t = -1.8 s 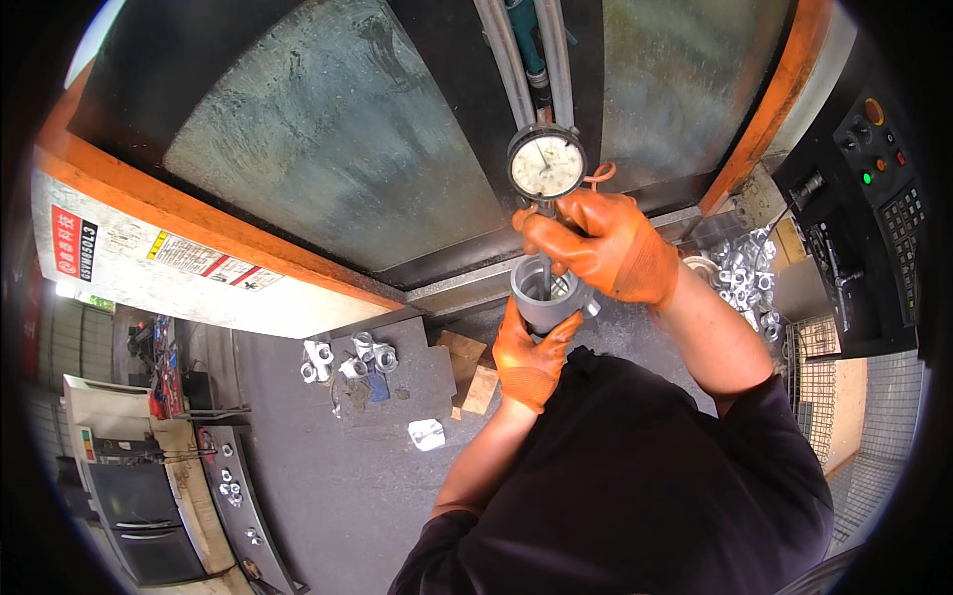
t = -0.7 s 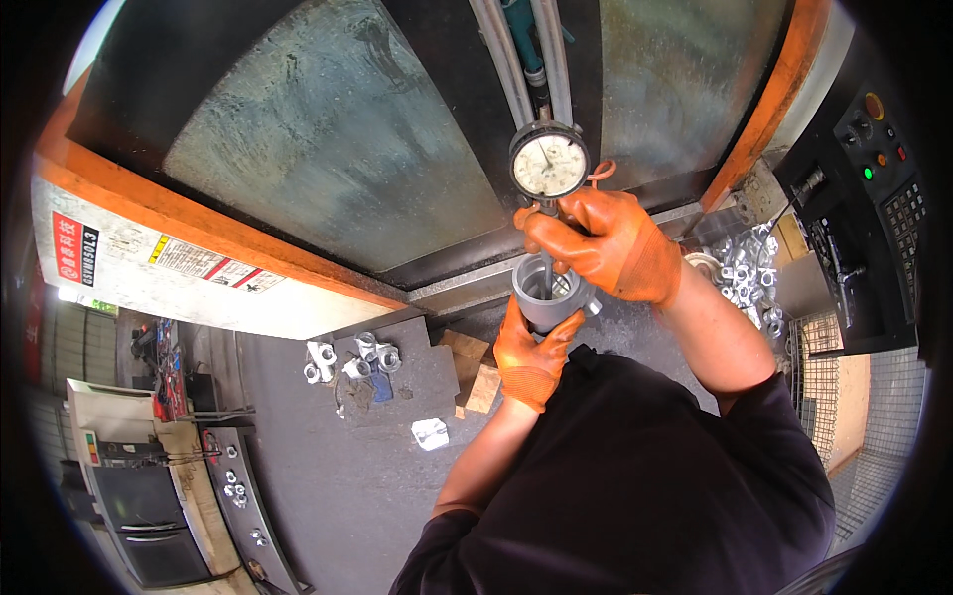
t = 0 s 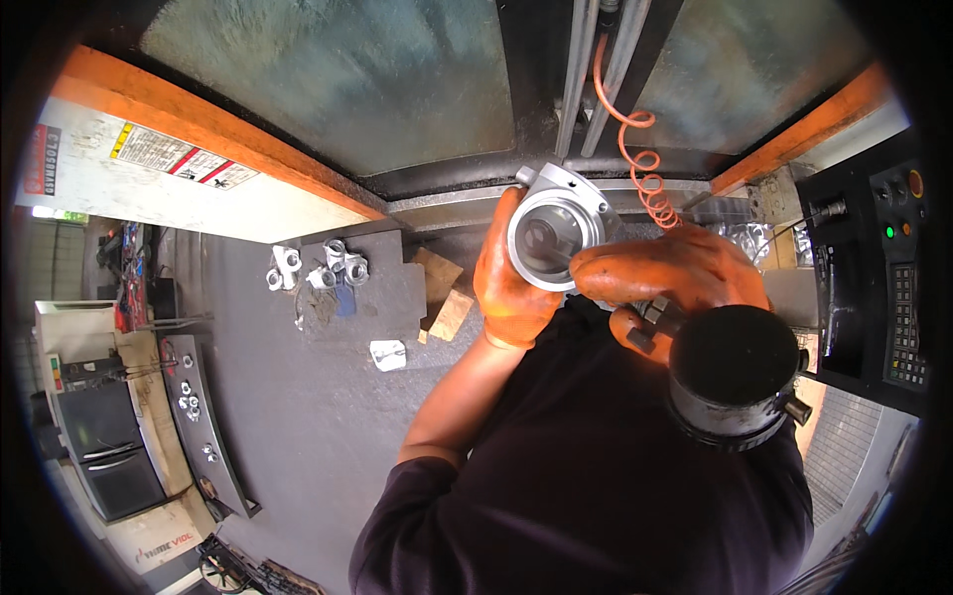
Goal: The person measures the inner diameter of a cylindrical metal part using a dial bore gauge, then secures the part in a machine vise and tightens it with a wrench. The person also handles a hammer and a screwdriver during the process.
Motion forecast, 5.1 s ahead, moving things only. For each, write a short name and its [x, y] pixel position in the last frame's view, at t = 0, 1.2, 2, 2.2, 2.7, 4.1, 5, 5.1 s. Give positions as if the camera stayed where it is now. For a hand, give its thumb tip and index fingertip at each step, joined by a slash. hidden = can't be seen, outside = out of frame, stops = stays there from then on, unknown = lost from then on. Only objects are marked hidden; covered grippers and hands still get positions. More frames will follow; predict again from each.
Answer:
dial bore gauge: [707, 357] [708, 247] [663, 286] [600, 145] [606, 103] [612, 102] [612, 99] [616, 107]
cylindrical machined aluminum housing: [555, 229] [558, 256] [554, 231] [550, 236] [573, 232] stops
left hand: [576, 269]/[535, 189] [563, 265]/[519, 208] [579, 282]/[543, 211] [575, 268]/[557, 224] [582, 268]/[579, 229] [583, 268]/[579, 232] [584, 264]/[580, 223] [582, 264]/[578, 217]
right hand: [615, 314]/[600, 283] [653, 236]/[579, 185] [576, 273]/[567, 220] [579, 218]/[569, 183] [595, 190]/[591, 168] [598, 187]/[593, 163] [601, 179]/[594, 152] [606, 188]/[594, 151]

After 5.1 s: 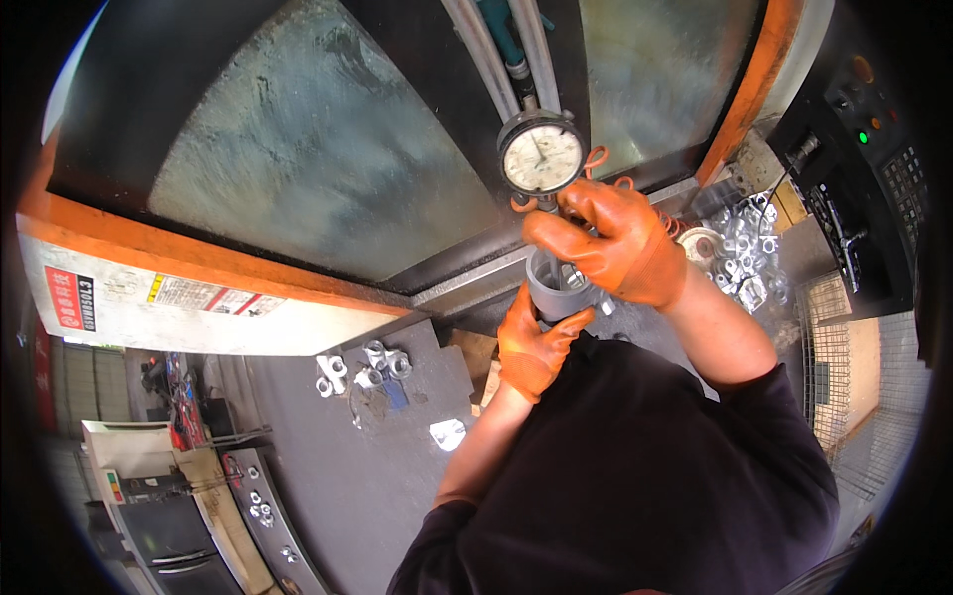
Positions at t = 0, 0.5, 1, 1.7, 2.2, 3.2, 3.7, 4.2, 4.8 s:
dial bore gauge: [542, 178] [660, 313] [620, 328] [510, 225] [508, 205] stops
cylindrical machined aluminum housing: [561, 287] [565, 340] [538, 353] [544, 348] [554, 350] stops
left hand: [577, 312]/[561, 273] [577, 370]/[555, 279] [532, 391]/[571, 300] [490, 362]/[552, 290] [497, 363]/[554, 300] stops
right hand: [559, 250]/[533, 227] [591, 341]/[566, 312] [555, 379]/[523, 331] [526, 299]/[500, 286] [537, 278]/[510, 263] stops

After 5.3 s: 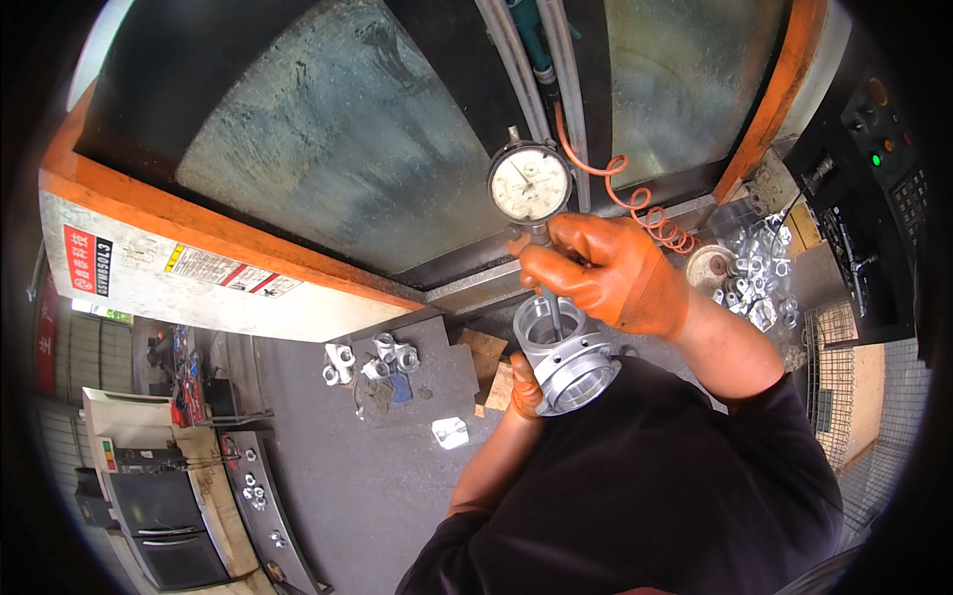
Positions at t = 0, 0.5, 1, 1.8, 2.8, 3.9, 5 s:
dial bore gauge: [533, 205] [635, 230] [686, 362] [637, 356] [632, 311] [629, 341] [513, 202]
cylindrical machined aluminum housing: [566, 356] [562, 358] [540, 366] [531, 369] [513, 341] [522, 357] [555, 324]
left hand: [511, 362]/[565, 304] [515, 372]/[575, 303] [527, 428]/[525, 303] [555, 394]/[517, 311] [523, 403]/[486, 294] [542, 412]/[492, 301] [534, 351]/[553, 295]
right hand: [554, 280]/[528, 260] [590, 323]/[573, 296] [595, 381]/[563, 349] [583, 381]/[531, 363] [532, 341]/[514, 304] [560, 370]/[507, 335] [535, 273]/[510, 248]

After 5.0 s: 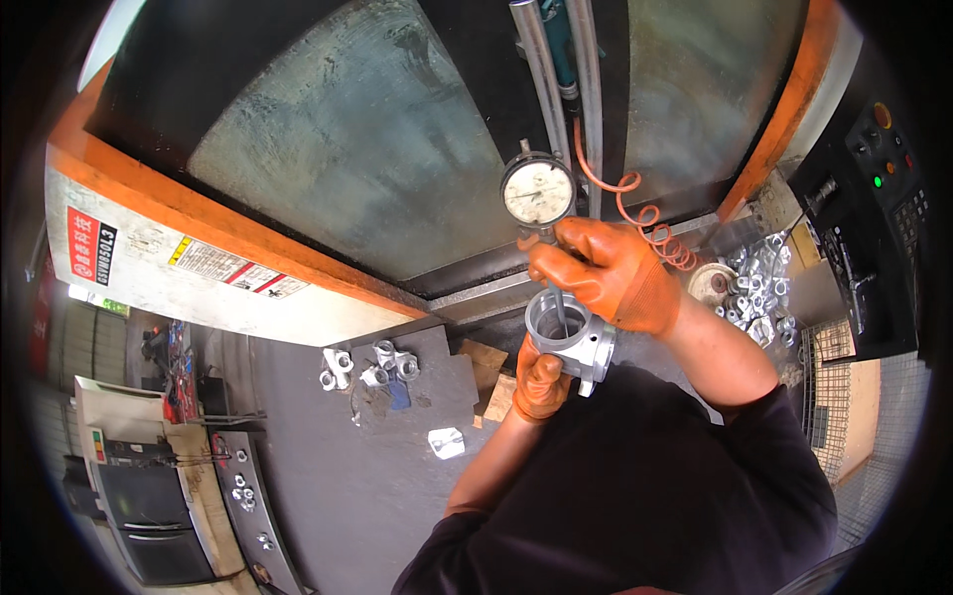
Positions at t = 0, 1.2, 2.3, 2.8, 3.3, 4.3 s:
dial bore gauge: [541, 213] [550, 217] [595, 180] [774, 349] [717, 429] [648, 495]
cylindrical machined aluminum housing: [570, 335] [572, 337] [569, 348] [607, 318] [740, 272] [835, 275]
left hand: [551, 360]/[567, 306] [551, 361]/[570, 309] [557, 374]/[566, 324] [568, 292]/[617, 281] [726, 260]/[744, 237] [814, 196]/[847, 249]
right hand: [558, 284]/[536, 257] [566, 283]/[546, 258] [598, 249]/[598, 242] [753, 364]/[748, 367] [645, 526]/[638, 528] [635, 497]/[631, 494]

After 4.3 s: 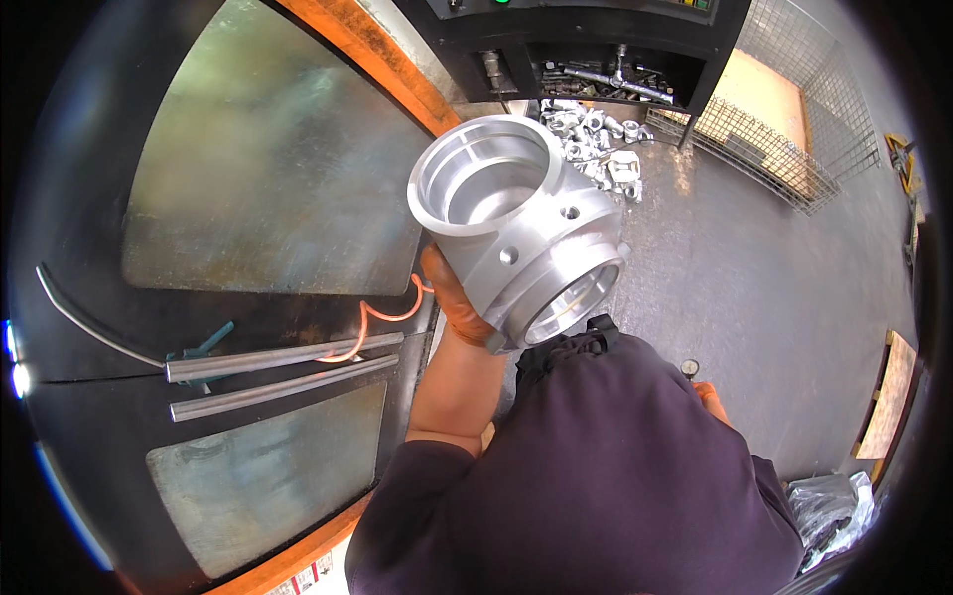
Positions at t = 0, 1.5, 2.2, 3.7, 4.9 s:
dial bore gauge: [689, 370] [808, 281] [840, 259] [830, 224] [772, 449]
cylindrical machined aluminum housing: [518, 228] [621, 220] [730, 318] [708, 319] [626, 232]
left hand: [387, 239]/[509, 162] [625, 240]/[538, 146] [693, 376]/[713, 287] [690, 323]/[686, 247] [630, 258]/[578, 183]
right hand: [683, 385]/[678, 385] [783, 273]/[783, 250] [782, 223]/[805, 191] [792, 223]/[805, 184] [708, 402]/[716, 350]

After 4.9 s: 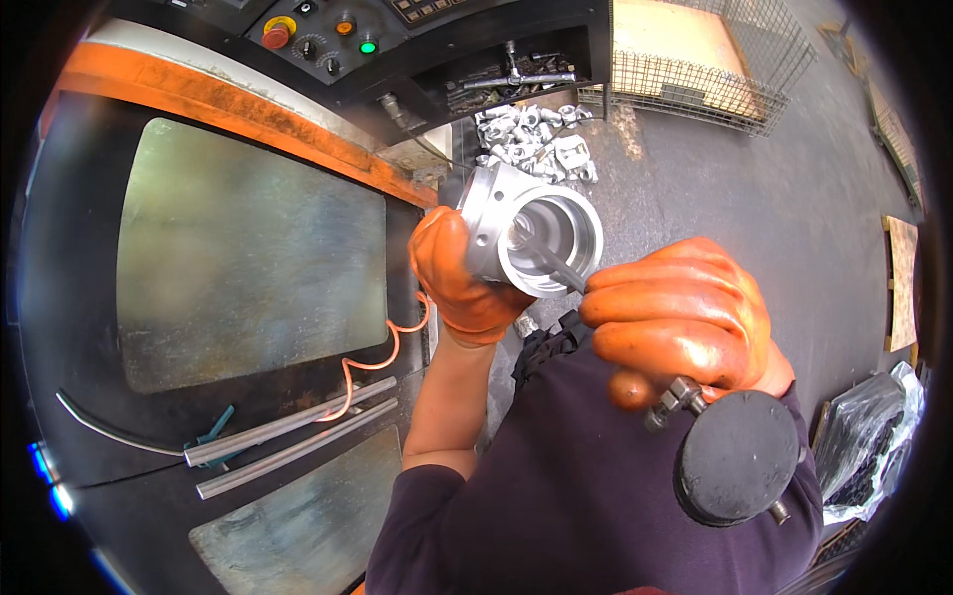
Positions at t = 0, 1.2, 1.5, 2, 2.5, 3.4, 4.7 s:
dial bore gauge: [707, 424] [528, 106] [537, 105] [541, 103] [542, 107] [542, 110] [539, 119]
cylindrical machined aluminum housing: [530, 231] [546, 250] [546, 248] [556, 254] [557, 260] [556, 263] [554, 269]
left hand: [548, 252]/[466, 202] [589, 275]/[511, 212] [587, 278]/[518, 216] [591, 284]/[505, 218] [593, 291]/[508, 224] [589, 289]/[504, 224] [590, 299]/[504, 231]
right hand: [610, 387]/[601, 332] [546, 208]/[524, 191] [546, 208]/[528, 182] [556, 207]/[526, 177] [534, 193]/[568, 187] [528, 195]/[577, 196] [528, 206]/[575, 204]

